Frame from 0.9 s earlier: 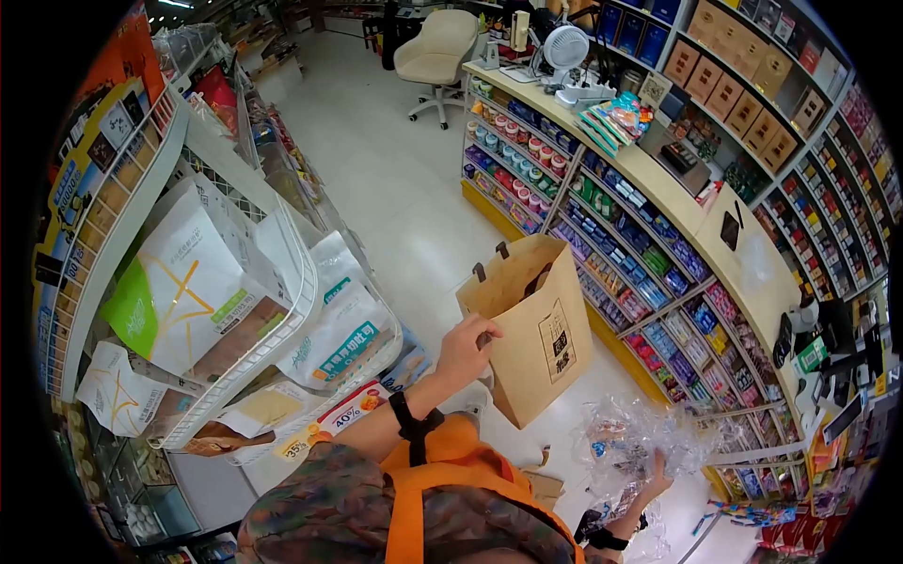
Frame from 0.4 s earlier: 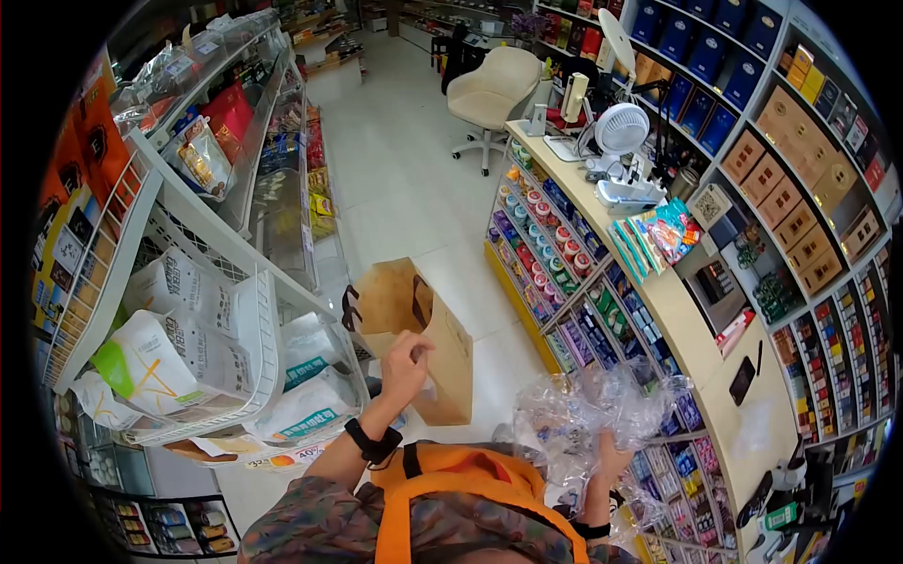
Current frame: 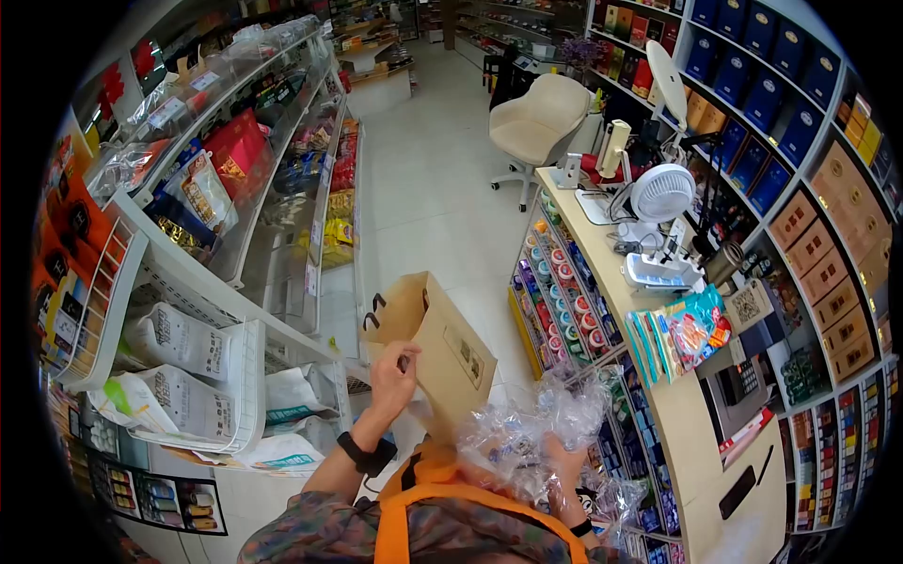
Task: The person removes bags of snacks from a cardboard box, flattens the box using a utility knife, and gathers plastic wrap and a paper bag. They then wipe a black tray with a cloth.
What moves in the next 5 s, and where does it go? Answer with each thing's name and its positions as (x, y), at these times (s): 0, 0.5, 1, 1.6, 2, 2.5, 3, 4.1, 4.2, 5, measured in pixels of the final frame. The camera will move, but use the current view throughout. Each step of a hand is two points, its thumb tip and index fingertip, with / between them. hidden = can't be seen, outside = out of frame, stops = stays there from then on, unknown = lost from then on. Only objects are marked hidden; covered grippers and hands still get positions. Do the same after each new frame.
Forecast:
brown paper bag: (435, 350) (411, 171) (422, 116) (419, 68) (425, 52) (427, 42) (426, 35) (449, 29) (451, 30) (479, 41)
crumpled clear plastic wrap: (539, 434) (484, 240) (483, 153) (467, 94) (467, 75) (462, 52) (456, 45) (491, 29) (499, 32) (513, 45)
light gray cloth: (419, 410) hidden hidden hidden hidden hidden hidden (439, 34) hidden hidden
left hand: (413, 361)/(415, 352) (397, 209)/(399, 202) (404, 130)/(405, 127) (406, 79)/(408, 77) (416, 62)/(418, 59) (417, 49)/(419, 46) (419, 40)/(420, 39) (440, 33)/(440, 32) (442, 34)/(442, 33) (470, 40)/(470, 40)
right hand: (545, 437)/(565, 422) (485, 233)/(498, 229) (491, 148)/(495, 149) (473, 88)/(479, 91) (470, 66)/(484, 76) (467, 49)/(468, 51) (463, 42)/(462, 43) (491, 28)/(492, 29) (496, 33)/(498, 34) (510, 45)/(511, 45)

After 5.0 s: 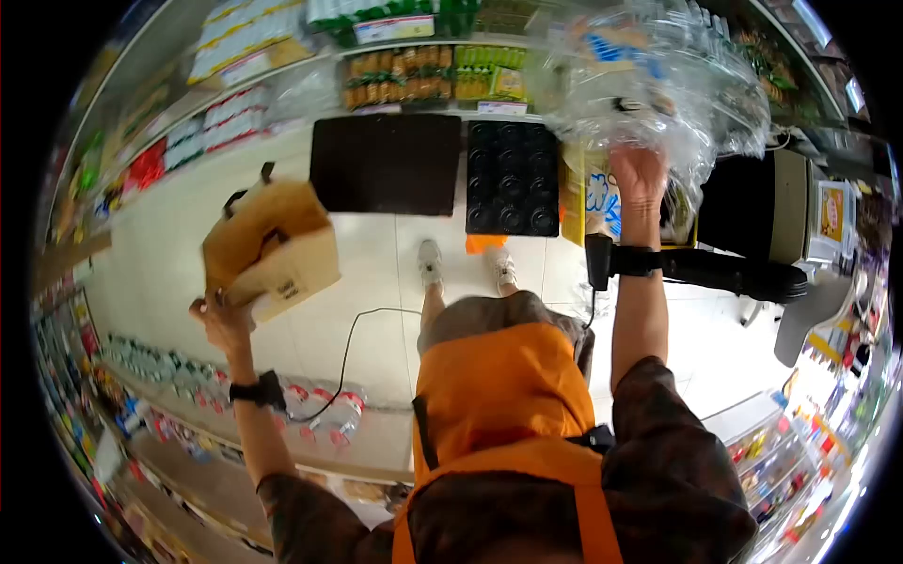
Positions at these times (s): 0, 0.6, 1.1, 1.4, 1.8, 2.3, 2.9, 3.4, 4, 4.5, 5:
brown paper bag: (271, 251) (307, 225) (291, 201) (281, 187) stops
crumpled clear plastic wrap: (649, 87) (564, 150) (572, 178) (594, 183) (637, 192) (663, 194) (557, 179) (559, 183) (582, 228) stops
black molded plastic tray: (512, 178) (512, 178) (512, 178) (512, 178) (512, 178) (507, 175) (496, 181) (509, 185) (527, 183) (549, 178) (549, 178)
light gray cloth: hidden hidden (276, 211) (275, 240) (449, 299) (505, 243) (476, 243) (491, 240) (511, 239) (521, 258) (650, 313)
red utility knife: hidden hidden hidden (258, 270) (342, 269) (493, 271) (473, 288) (475, 278) (495, 281) (475, 282) (598, 370)
left hand: (222, 294)/(214, 288) (258, 189)/(255, 187) (286, 185)/(285, 175) (260, 228)/(255, 219) (445, 274)/(442, 271) (476, 223)/(490, 229) (461, 240)/(473, 244) (471, 232)/(478, 237) (493, 228)/(497, 234) (512, 234)/(515, 243) (655, 296)/(660, 294)
right hand: (669, 127)/(649, 105) (607, 194)/(600, 184) (603, 223)/(598, 211) (620, 231)/(616, 218) (647, 236)/(643, 223) (656, 232)/(650, 218) (539, 210)/(547, 201) (529, 198)/(528, 190) (565, 220)/(565, 218) (606, 312)/(605, 304) (656, 443)/(655, 433)

